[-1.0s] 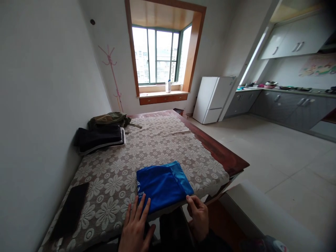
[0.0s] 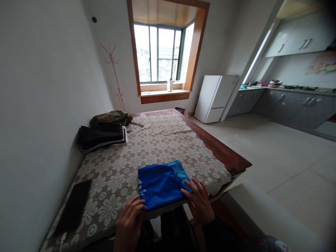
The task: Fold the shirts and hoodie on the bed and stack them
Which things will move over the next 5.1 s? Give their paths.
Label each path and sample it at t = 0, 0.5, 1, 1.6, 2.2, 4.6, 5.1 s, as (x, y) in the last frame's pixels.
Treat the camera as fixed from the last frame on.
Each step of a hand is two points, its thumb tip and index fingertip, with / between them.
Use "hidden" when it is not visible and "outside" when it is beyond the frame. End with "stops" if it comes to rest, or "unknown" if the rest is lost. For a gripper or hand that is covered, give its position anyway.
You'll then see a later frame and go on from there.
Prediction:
blue sports shirt: (164, 184) (163, 195) (163, 197) (162, 204) (160, 185) hidden (203, 147)
left hand: (142, 212)/(146, 209) (134, 220)/(151, 200) (136, 212)/(153, 199) (141, 188)/(144, 185) (134, 173)/(140, 172) (149, 189)/(148, 174) (149, 188)/(149, 174)
right hand: (192, 197)/(182, 192) (195, 199)/(182, 196) (188, 198)/(176, 199) (178, 179)/(174, 181) (173, 162)/(172, 162) unknown

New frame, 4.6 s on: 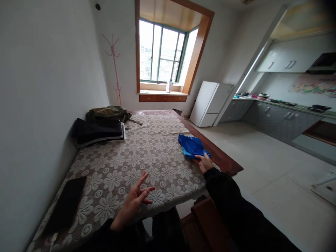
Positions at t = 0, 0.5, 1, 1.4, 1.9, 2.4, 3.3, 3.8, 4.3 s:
left hand: (151, 189)/(149, 174) (150, 188)/(150, 174) (150, 188)/(151, 177) (116, 182)/(114, 173) (84, 184)/(74, 175) unknown

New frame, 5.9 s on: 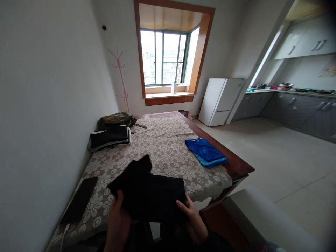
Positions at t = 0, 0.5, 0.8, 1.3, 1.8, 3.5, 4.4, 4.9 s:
black printed T-shirt: (148, 194) (136, 204) (137, 203) (145, 156) (149, 161) (150, 179) (151, 194) (152, 203)
right hand: (178, 201)/(177, 188) (184, 189)/(184, 175) (183, 187)/(182, 177) (185, 145)/(185, 137) (180, 151)/(176, 144) (181, 149)/(183, 149) unknown

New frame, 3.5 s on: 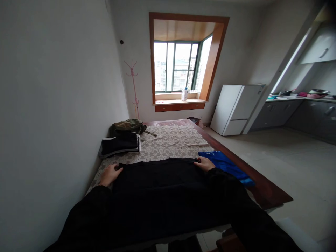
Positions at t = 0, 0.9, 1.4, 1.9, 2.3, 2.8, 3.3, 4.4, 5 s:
black printed T-shirt: (159, 196) (161, 215) (162, 228) (162, 222) (161, 207) (161, 208) (161, 204) (162, 220) (163, 220)

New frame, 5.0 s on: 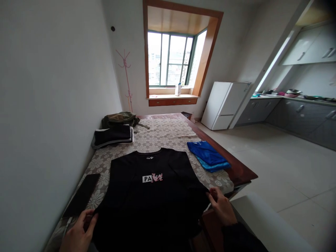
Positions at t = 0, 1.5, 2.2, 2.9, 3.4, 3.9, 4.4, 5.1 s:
left hand: (95, 217)/(94, 216) (111, 162)/(111, 164) (112, 160)/(111, 163) stops
right hand: (208, 194)/(209, 193) (185, 153)/(186, 155) (185, 152)/(186, 154) (184, 152)/(184, 153) (185, 151)/(185, 152) (176, 161)/(179, 161) (174, 170)/(176, 172) (178, 162)/(181, 154)

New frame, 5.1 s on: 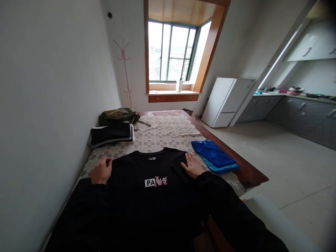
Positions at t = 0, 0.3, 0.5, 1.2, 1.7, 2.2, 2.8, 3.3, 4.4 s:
left hand: (111, 161)/(111, 161) (111, 161)/(111, 162) (111, 161)/(111, 161) (115, 162)/(118, 158) (133, 153)/(132, 153) (135, 150)/(134, 152) (135, 152)/(135, 152) (136, 154)/(137, 155) (137, 163)/(138, 154)
right hand: (182, 163)/(186, 154) (181, 164)/(184, 154) (180, 164)/(184, 154) (177, 153)/(177, 147) (166, 151)/(167, 146) (166, 148)/(167, 150) (168, 148)/(167, 149) (168, 149)/(167, 150) (169, 153)/(168, 151)

